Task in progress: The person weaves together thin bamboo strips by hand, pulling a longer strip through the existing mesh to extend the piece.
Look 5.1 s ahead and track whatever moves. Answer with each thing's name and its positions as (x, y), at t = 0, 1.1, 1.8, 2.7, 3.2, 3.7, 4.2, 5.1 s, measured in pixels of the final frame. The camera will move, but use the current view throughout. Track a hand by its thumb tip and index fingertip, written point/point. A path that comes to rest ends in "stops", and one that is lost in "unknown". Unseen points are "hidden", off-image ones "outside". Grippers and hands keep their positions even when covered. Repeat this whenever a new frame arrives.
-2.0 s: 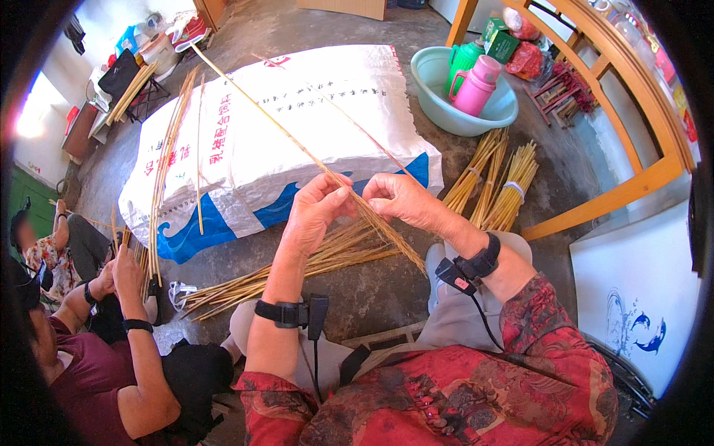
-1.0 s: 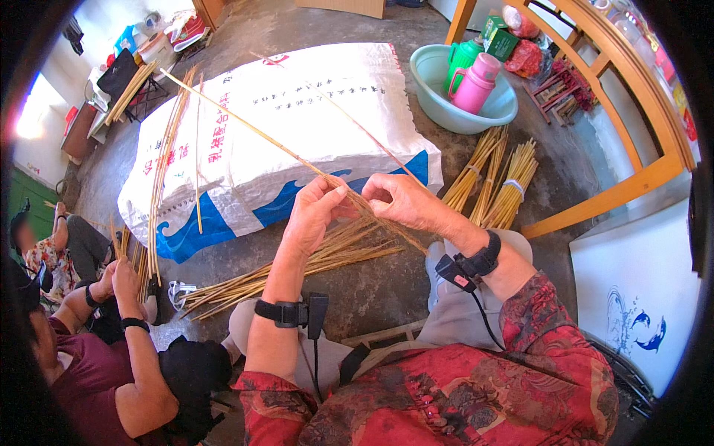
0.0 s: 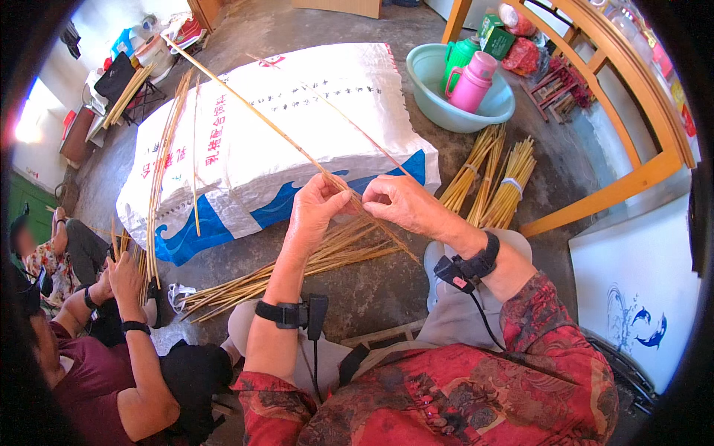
yellow straw stalk with frayed tassel: (297, 148) (303, 162) (303, 156) (300, 152) (308, 151) stops
left hand: (347, 192)/(346, 187) (327, 184)/(330, 182) (329, 183)/(331, 174) (337, 189)/(341, 183) (343, 194)/(348, 185) (344, 193)/(348, 188) (340, 189)/(347, 183) (339, 186)/(345, 185)
right hand: (368, 207)/(372, 203) (373, 206)/(373, 216) (365, 212)/(360, 215) (371, 195)/(368, 198) (362, 205)/(361, 212) (359, 217)/(360, 218) (363, 214)/(361, 217) (364, 210)/(363, 209)

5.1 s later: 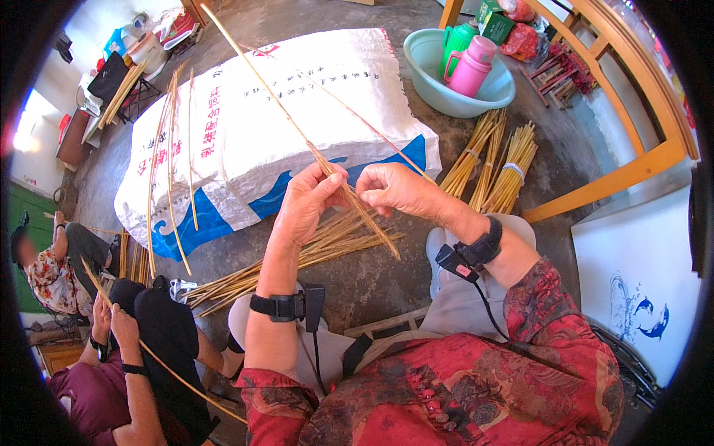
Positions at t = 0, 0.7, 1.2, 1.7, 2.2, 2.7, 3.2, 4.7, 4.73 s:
yellow straw stalk with frayed tassel: (305, 138) (303, 140) (301, 139) (295, 139) (286, 151) (285, 147) stops

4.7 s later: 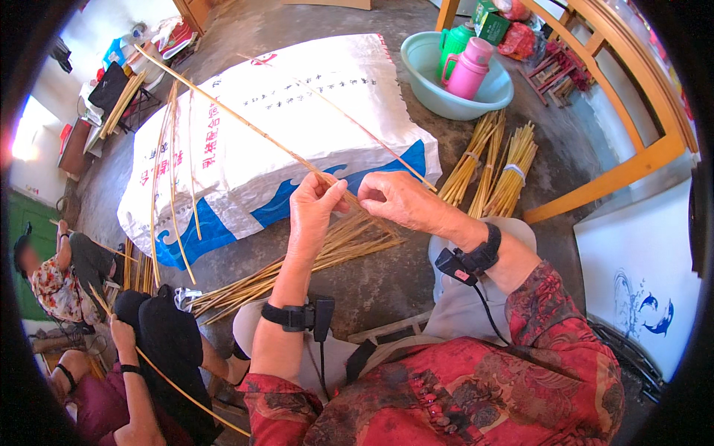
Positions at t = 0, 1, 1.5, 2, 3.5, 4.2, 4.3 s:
yellow straw stalk with frayed tassel: (288, 153) (267, 156) (285, 154) (300, 146) (310, 147) stops
left hand: (342, 182)/(338, 183) (329, 176)/(329, 178) (335, 175)/(338, 173) (349, 182)/(351, 174) (365, 188)/(365, 185) (356, 183)/(360, 179) (359, 185)/(363, 181)
right hand: (367, 205)/(370, 201) (394, 200)/(397, 196) (398, 184)/(393, 189) (394, 208)/(390, 213) (395, 211)/(393, 210) (395, 209)/(391, 214) (397, 203)/(394, 209)

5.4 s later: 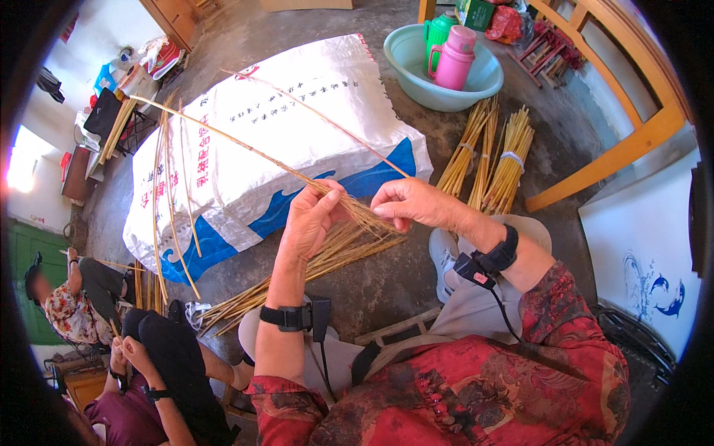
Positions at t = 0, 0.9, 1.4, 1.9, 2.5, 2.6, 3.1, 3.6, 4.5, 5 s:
yellow straw stalk with frayed tassel: (271, 159) (278, 148) (362, 139) (385, 124) (395, 168) (393, 167) (324, 43) (271, 75) (285, 131) (285, 131)
left hand: (334, 191)/(339, 189) (327, 190)/(333, 190) (363, 222)/(368, 226) (331, 210)/(324, 215) (285, 205)/(281, 201) (276, 203)/(270, 198) (325, 215)/(316, 196) (334, 233)/(330, 217) (264, 207)/(265, 198) (283, 229)/(284, 221)
right hand: (378, 210)/(377, 213) (396, 215)/(394, 211) (374, 184)/(365, 178) (406, 143)/(407, 139) (501, 141)/(501, 131) (513, 139)/(510, 132) (439, 80)/(431, 73) (339, 94)/(332, 89) (289, 189)/(287, 187) (344, 235)/(344, 235)

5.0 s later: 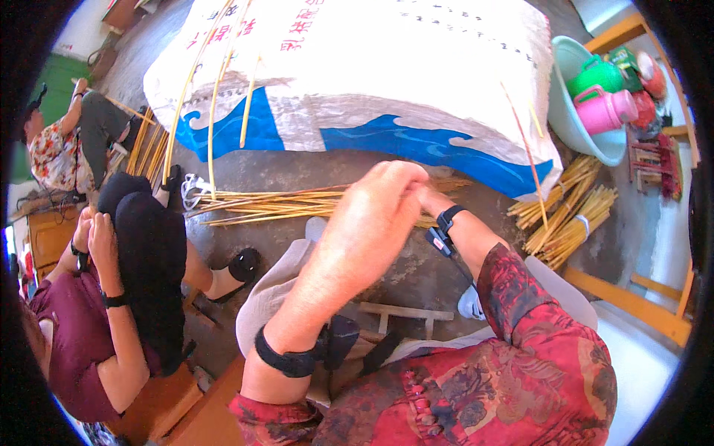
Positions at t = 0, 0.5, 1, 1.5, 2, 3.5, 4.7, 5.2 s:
reddish straw stalk with long tassel: hidden hidden hidden hidden hidden (448, 155) (509, 178) (524, 174)
left hand: (417, 192)/(417, 177) (429, 209)/(426, 195) (455, 225)/(451, 206) (466, 225)/(462, 208) (465, 205)/(462, 192) (449, 124)/(484, 109) (480, 128)/(492, 135) (453, 108)/(464, 107)
right hand: (406, 188)/(405, 186) (403, 181)/(402, 177) (393, 182)/(392, 180) (397, 192)/(394, 190) (429, 218)/(423, 213) (470, 217)/(465, 192) (537, 246)/(534, 218) (551, 210)/(549, 190)

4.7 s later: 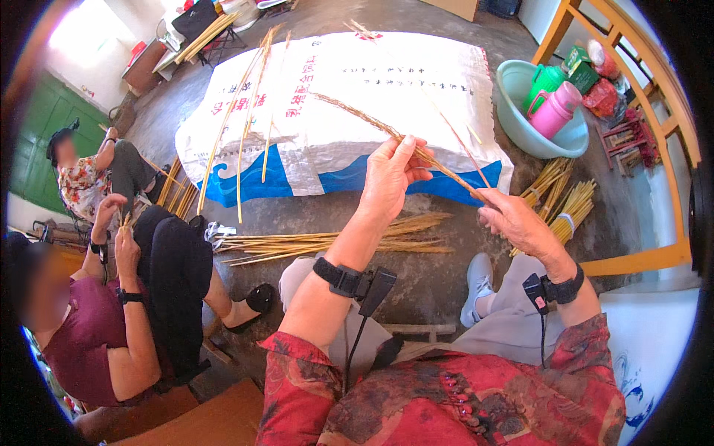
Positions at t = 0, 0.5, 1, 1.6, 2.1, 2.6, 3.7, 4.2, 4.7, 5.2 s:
reddish straw stalk with long tassel: (441, 168) (456, 165) (467, 174) (520, 173) (439, 159) (422, 163) (422, 174) (418, 167) stops
left hand: (407, 138)/(420, 143) (390, 132)/(399, 131) (350, 135)/(365, 133) (431, 180)/(431, 171) (440, 177)/(447, 181) (430, 169)/(436, 177) (428, 165)/(427, 173) (422, 162)/(427, 169) (414, 158)/(425, 164) (413, 157)/(425, 164)
right hand: (484, 215)/(479, 198) (493, 189)/(486, 175) (491, 190)/(488, 180) (491, 188)/(488, 185) (474, 176)/(478, 143) (429, 213)/(421, 219) (438, 215)/(436, 222) (443, 212)/(438, 219) (449, 203)/(443, 214) (441, 206)/(430, 214)

